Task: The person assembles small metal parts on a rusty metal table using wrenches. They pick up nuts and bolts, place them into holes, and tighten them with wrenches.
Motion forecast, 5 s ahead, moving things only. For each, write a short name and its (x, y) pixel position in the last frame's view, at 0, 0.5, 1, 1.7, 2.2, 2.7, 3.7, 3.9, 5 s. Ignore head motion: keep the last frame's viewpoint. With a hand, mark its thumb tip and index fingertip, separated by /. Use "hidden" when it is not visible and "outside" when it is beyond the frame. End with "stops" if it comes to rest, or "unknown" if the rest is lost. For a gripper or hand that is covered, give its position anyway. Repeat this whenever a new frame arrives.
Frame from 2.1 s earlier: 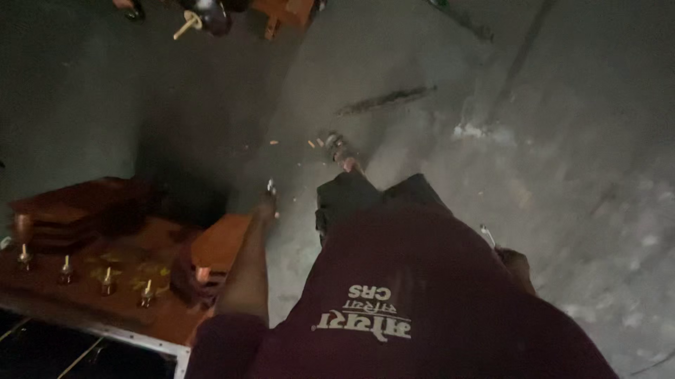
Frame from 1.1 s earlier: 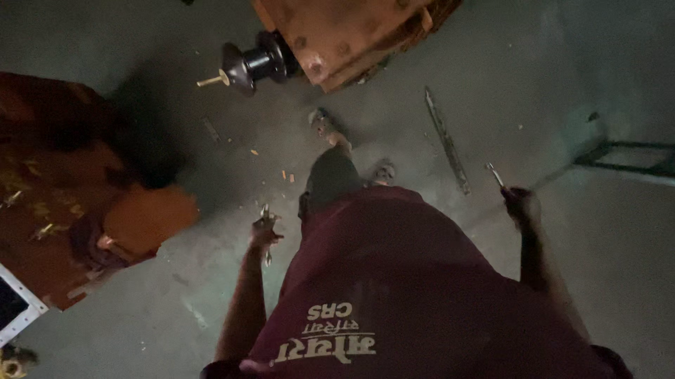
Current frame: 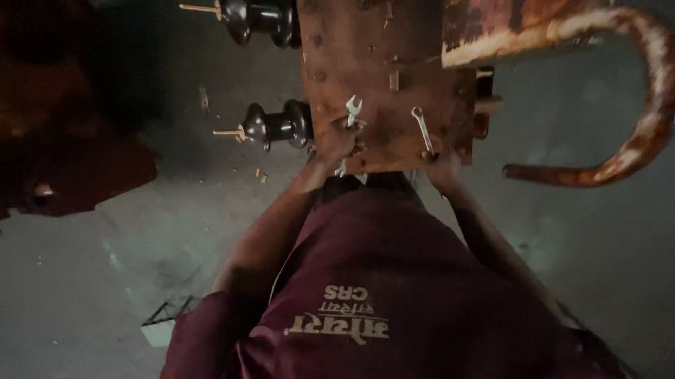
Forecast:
open-end wrench: (347, 135) (370, 47) (392, 23) (382, 71) (348, 167) (365, 194) (337, 144) (307, 139) (272, 87)
long ring wrench: (427, 139) (428, 107) (420, 117) stops
thin copper wire: hidden hidden outside outside (379, 58) (373, 92) (357, 182) (356, 169) (406, 141)
bunch of small rusty nuts: hidden hidden outside outside (379, 54) (375, 77) (363, 174) (362, 156) (384, 122)
left hand: (360, 124)/(363, 127) (406, 48)/(386, 38) (413, 22)/(397, 17) (392, 72)/(390, 62) (360, 166)/(358, 166) (379, 201)/(381, 192) (330, 119)/(342, 125) (319, 120)/(323, 123) (309, 82)/(312, 88)
right hand: (423, 150)/(430, 140) (419, 117)/(419, 105) (451, 154)/(454, 148) (418, 91)/(418, 85) (386, 63)/(379, 70) (375, 110)/(374, 120) (408, 179)/(397, 177) (409, 156)/(409, 153) (363, 120)/(365, 119)

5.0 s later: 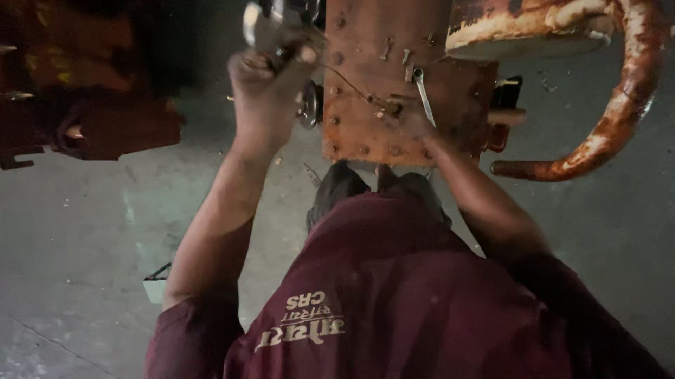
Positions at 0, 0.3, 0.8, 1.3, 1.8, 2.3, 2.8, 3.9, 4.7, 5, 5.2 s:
open-end wrench: (272, 47) (208, 42) (224, 57) (246, 61) (233, 103) (146, 105) (60, 177) (189, 214) (283, 183) (278, 184) (262, 190)
thin copper wire: (348, 82) (329, 80) (332, 71) (342, 66) (322, 73) hidden hidden (216, 171) (189, 270) (37, 375) outside
bunch of small rusty nuts: (385, 105) (403, 111) (402, 110) (388, 94) (372, 77) (373, 83) hidden (382, 95) stops
left hand: (309, 49)/(312, 56) (224, 18)/(236, 35) (241, 33)/(245, 57) (273, 51)/(275, 69) (261, 96)/(267, 91) (157, 84)/(167, 81) (62, 155)/(69, 164) (184, 196)/(189, 194) (301, 171)/(300, 160) (298, 173)/(295, 160) (283, 178)/(279, 170)
right hand: (375, 110)/(379, 109) (391, 112)/(401, 108) (410, 116)/(411, 109) (383, 117)/(392, 98) (356, 66)/(361, 47) (360, 75)/(365, 66) (366, 86)/(364, 77) (348, 157)/(349, 151) (305, 141)/(301, 140) (299, 137)/(297, 135) (285, 151)/(282, 150)

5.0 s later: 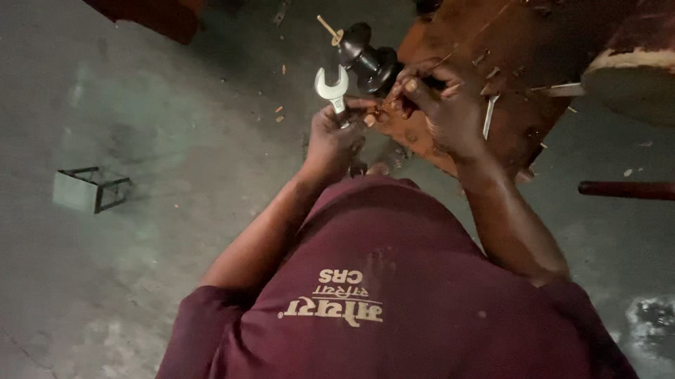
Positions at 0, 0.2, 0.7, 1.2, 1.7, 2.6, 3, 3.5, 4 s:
open-end wrench: (343, 121) (332, 117) (350, 116) (359, 158) (381, 165) (351, 185) (340, 182) (355, 195) (365, 190)
thin copper wire: (432, 69) (428, 72) (426, 119) (446, 118) (476, 175) (412, 179) (401, 197) (428, 235) (459, 242)
left hand: (371, 119)/(374, 106) (361, 115)/(364, 104) (352, 119)/(357, 97) (383, 169)/(382, 166) (401, 158)/(402, 158) (378, 184)/(381, 183) (364, 171)/(363, 168) (381, 192)/(387, 188) (392, 188)/(396, 187)
right hand: (408, 81)/(404, 79) (397, 84)/(391, 83) (386, 124)/(385, 121) (406, 146)/(412, 131) (450, 174)/(448, 175) (434, 169)/(430, 166) (405, 196)/(403, 196) (402, 206)/(407, 198) (409, 193)/(407, 188)

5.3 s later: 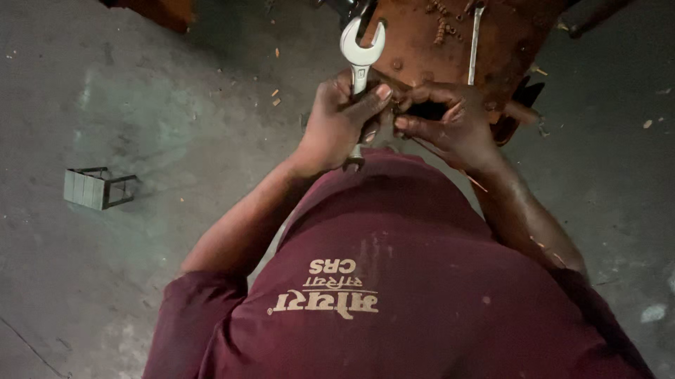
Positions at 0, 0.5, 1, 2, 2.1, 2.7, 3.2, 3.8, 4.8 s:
open-end wrench: (359, 97) (355, 104) (379, 108) (376, 103) (385, 102) (385, 105) (396, 107) (411, 130) (340, 138)
thin copper wire: (475, 182) (466, 202) (484, 212) (495, 173) (501, 170) hidden hidden (460, 182) (460, 129)
left hand: (386, 88)/(392, 97) (381, 89)/(380, 101) (388, 113)/(400, 95) (403, 107)/(402, 100) (407, 103)/(408, 93) (407, 114)/(405, 106) (413, 123)/(409, 101) (405, 134)/(415, 111) (352, 148)/(347, 158)
right hand: (401, 121)/(402, 104) (394, 124)/(400, 122) (407, 133)/(408, 131) (415, 110)/(416, 109) (420, 106)/(418, 103) (409, 169)/(412, 172) (419, 131)/(425, 124) (424, 129)/(416, 129) (463, 119)/(455, 120)

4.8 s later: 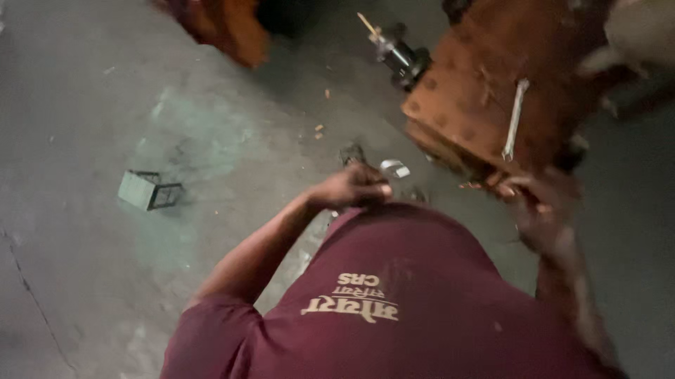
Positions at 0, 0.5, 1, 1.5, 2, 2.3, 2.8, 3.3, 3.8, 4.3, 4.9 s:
open-end wrench: (378, 179) (369, 174) (430, 206) (427, 107) (452, 102) (454, 99) (457, 94) stops
left hand: (389, 189)/(382, 198) (379, 185)/(370, 181) (434, 212)/(431, 196) (445, 101)/(437, 90) (473, 119)/(479, 103) (514, 178)/(520, 171) (556, 212)/(584, 185) (538, 214)/(560, 184) (526, 215)/(547, 186) stops
right hand: (500, 178)/(491, 178) (489, 237)/(495, 235) (425, 211)/(422, 203) (500, 208)/(497, 208) (526, 164)/(517, 154) (511, 168)/(505, 161) (530, 165)/(526, 146) (519, 169)/(512, 156) (508, 169)/(511, 154) (477, 167)/(492, 161) (498, 166)/(515, 154)

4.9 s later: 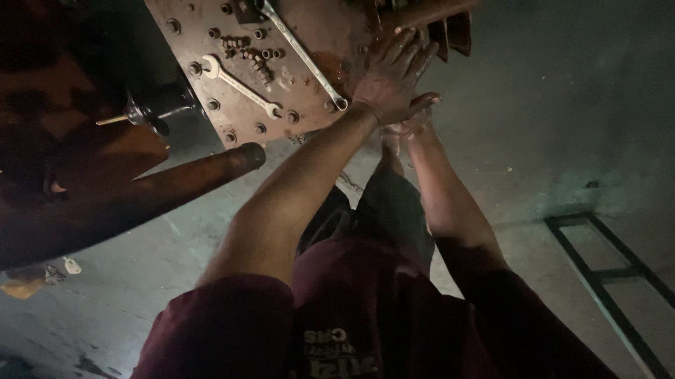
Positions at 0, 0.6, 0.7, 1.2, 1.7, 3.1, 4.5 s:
left hand: (447, 99)/(438, 38) (449, 98)/(441, 36) (450, 96)/(441, 35) (455, 96)/(445, 32) (417, 81)/(411, 55) (319, 108)/(326, 94) (333, 97)/(317, 92)
right hand: (365, 88)/(373, 48) (404, 52)/(377, 37) (412, 58)/(374, 39) (387, 60)/(373, 35) (384, 116)/(388, 131) (343, 107)/(347, 98) (328, 93)/(322, 87)

